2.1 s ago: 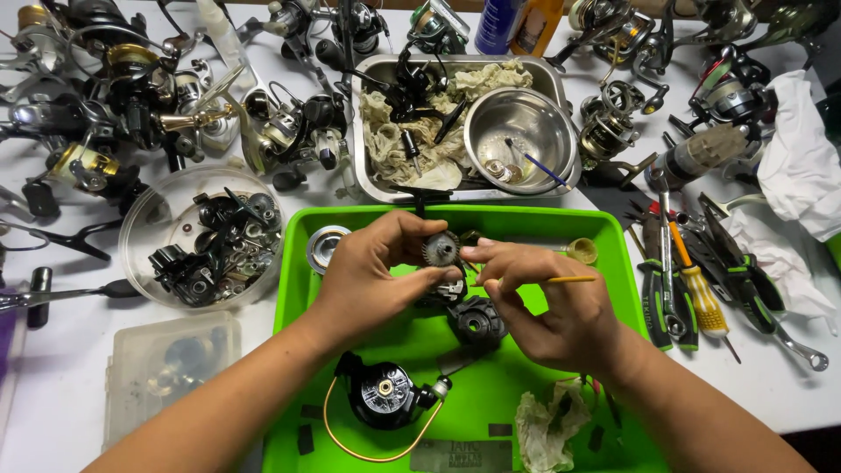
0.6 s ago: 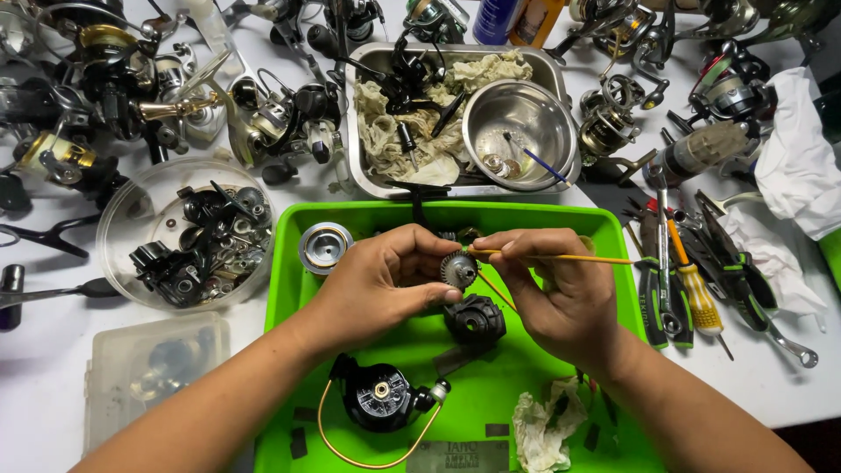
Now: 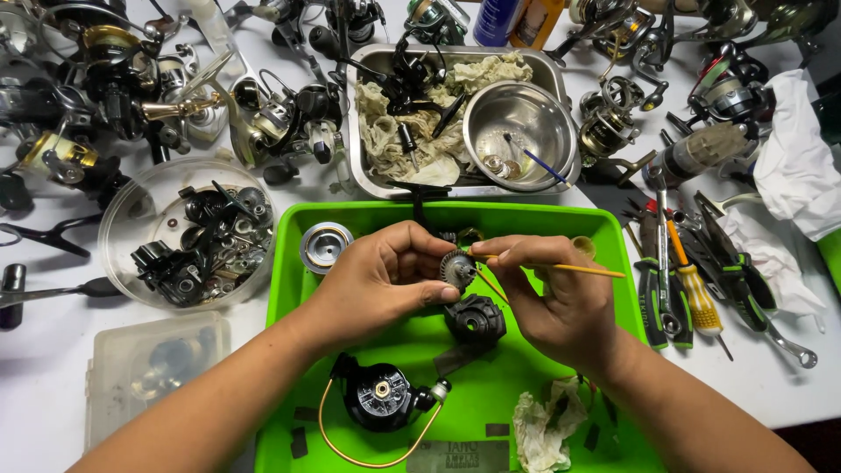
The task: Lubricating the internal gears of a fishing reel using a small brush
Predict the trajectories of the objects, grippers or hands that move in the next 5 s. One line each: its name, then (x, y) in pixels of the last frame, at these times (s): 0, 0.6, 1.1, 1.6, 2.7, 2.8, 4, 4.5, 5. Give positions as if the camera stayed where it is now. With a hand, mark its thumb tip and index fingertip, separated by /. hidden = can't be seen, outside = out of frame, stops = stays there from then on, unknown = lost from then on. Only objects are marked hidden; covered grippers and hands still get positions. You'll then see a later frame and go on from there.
small yellow-handled brush: (544, 264) (551, 263) (549, 267) (557, 265) (556, 270) (551, 270) (552, 276) (538, 290) (540, 293)
right hand: (488, 259)/(498, 260) (496, 260)/(507, 262) (489, 262)/(500, 266) (494, 264)/(508, 265) (492, 263)/(505, 267) (490, 263)/(503, 268) (493, 264)/(503, 272) (483, 270)/(486, 281) (482, 274)/(485, 286)

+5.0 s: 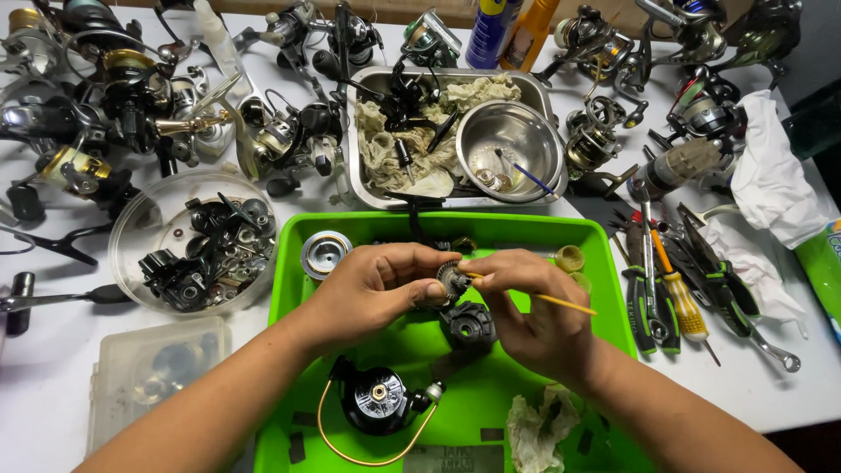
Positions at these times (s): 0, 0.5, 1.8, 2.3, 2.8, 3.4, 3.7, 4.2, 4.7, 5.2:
small yellow-handled brush: (528, 293) (532, 284) (517, 314) (533, 279) (530, 289) (542, 283) (539, 279) (535, 273) (533, 280) (542, 271)
left hand: (442, 288)/(458, 261) (446, 288)/(462, 258) (440, 281)/(460, 254) (440, 273)/(460, 248) (441, 280)/(459, 252) (438, 271)/(459, 245) (441, 270)/(462, 245) (446, 284)/(464, 247) stops
right hand: (474, 276)/(477, 286) (476, 268)/(488, 278) (474, 283)/(475, 296) (482, 267)/(491, 272) (472, 270)/(481, 279) (482, 271)/(492, 278) (483, 268)/(496, 272) (479, 260)/(489, 266) (477, 265)/(486, 273) (487, 264)/(503, 265)

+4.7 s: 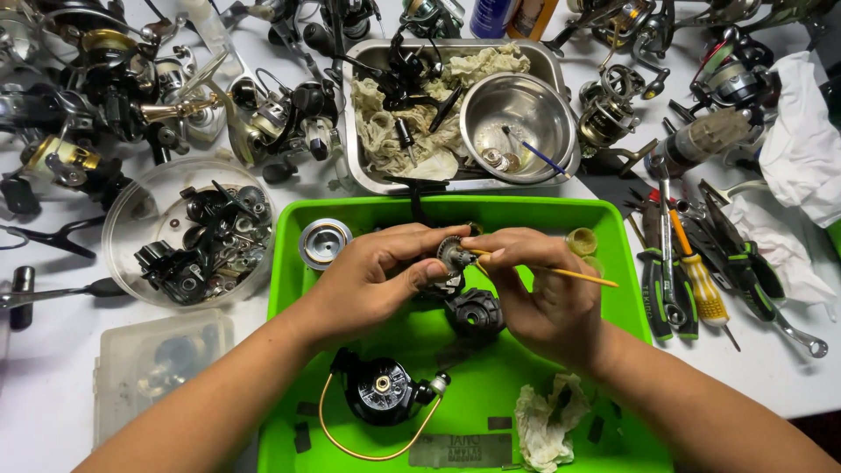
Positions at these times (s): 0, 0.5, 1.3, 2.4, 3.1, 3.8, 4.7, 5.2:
round metal drive gear: (453, 254) (459, 256) (459, 256) (460, 258) stops
right hand: (480, 252)/(490, 262) (492, 251)/(508, 252) (490, 247)/(506, 248) (490, 250)/(503, 257) (487, 254)/(501, 262) (484, 258)/(494, 272) (490, 259)/(506, 261) (488, 258)/(506, 259)

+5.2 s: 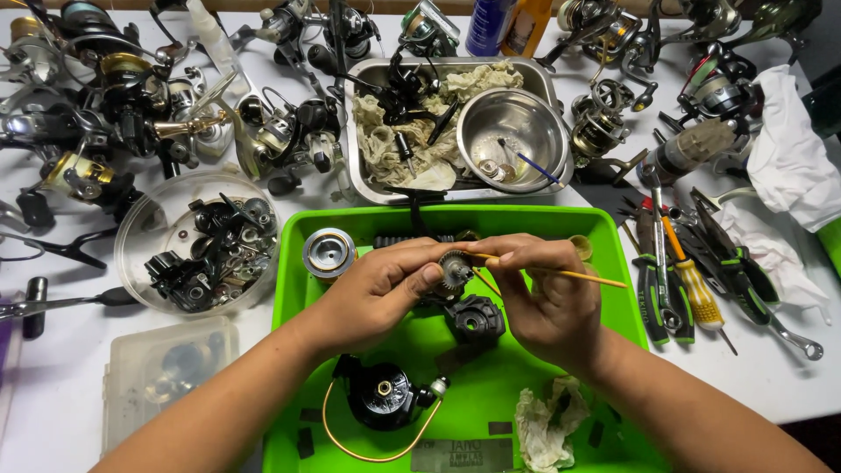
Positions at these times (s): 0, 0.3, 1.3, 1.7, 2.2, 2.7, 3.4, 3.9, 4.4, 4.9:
round metal drive gear: (455, 269) (453, 271) (455, 271) (456, 271) (453, 269) (454, 267) (378, 192) (385, 202) (396, 209) (408, 218)
small yellow-handled brush: (544, 269) (533, 274) (544, 266) (541, 270) (531, 272) (530, 262) (443, 144) (433, 115) (446, 110) (455, 96)
left hand: (438, 267)/(469, 246) (434, 265)/(466, 245) (437, 263)/(471, 250) (438, 263)/(471, 252) (434, 260)/(468, 251) (438, 258)/(470, 245) (352, 200)/(373, 163) (360, 206)/(381, 175) (372, 213)/(395, 181) (387, 224)/(410, 190)
right hand: (484, 262)/(500, 263) (477, 265)/(488, 273) (487, 262)/(503, 262) (482, 260)/(495, 266) (478, 261)/(487, 271) (476, 258)/(490, 263) (438, 159)/(440, 152) (431, 155)/(437, 140) (434, 145)/(440, 133) (436, 129)/(443, 117)

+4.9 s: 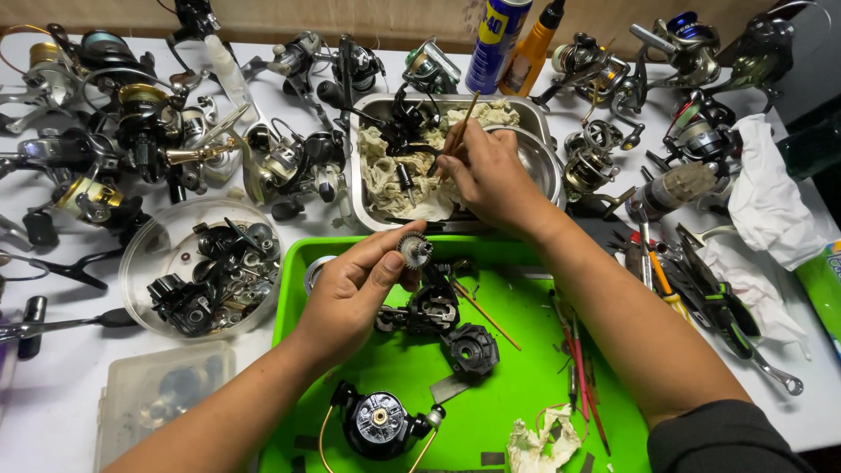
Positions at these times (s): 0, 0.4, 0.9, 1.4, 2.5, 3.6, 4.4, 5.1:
round metal drive gear: (415, 250) (416, 247) (423, 251) (444, 277) (456, 289) (450, 287) (432, 274) (440, 276)
small yellow-handled brush: (460, 134) (455, 134) (464, 126) (497, 292) (503, 330) hidden (510, 324) (572, 262)
left hand: (395, 256)/(417, 223) (404, 261)/(417, 218) (413, 272)/(416, 226) (439, 299)/(440, 246) (450, 308)/(453, 267) (451, 310)/(452, 263) (435, 301)/(436, 251) (441, 302)/(440, 251)
right hand: (441, 162)/(448, 151) (438, 165)/(448, 153) (443, 146)/(444, 127) (514, 320)/(506, 304) (474, 285)/(448, 285) (468, 295)/(453, 287) (520, 337)/(529, 340) (552, 304)/(539, 277)

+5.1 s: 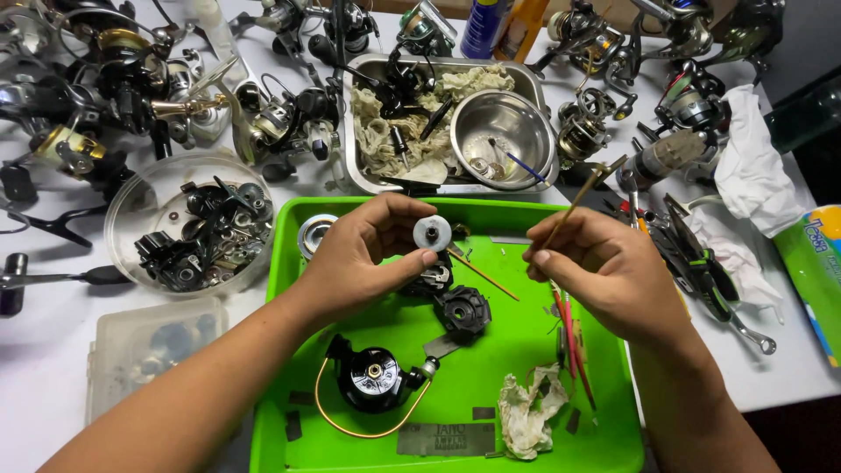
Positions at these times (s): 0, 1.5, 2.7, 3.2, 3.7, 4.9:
round metal drive gear: (432, 234) (436, 253) (435, 246) (434, 248) (439, 252) (435, 256)
small yellow-handled brush: (562, 218) (519, 265) (522, 252) (516, 241) (518, 262) (506, 277)
left hand: (433, 259)/(433, 210) (437, 276)/(444, 233) (445, 272)/(451, 214) (435, 262)/(453, 220) (439, 270)/(459, 229) (442, 278)/(453, 233)
right hand: (542, 263)/(529, 237) (464, 266)/(472, 256) (463, 255)/(462, 251) (455, 247)/(453, 243) (455, 256)/(453, 255) (451, 261)/(448, 263)

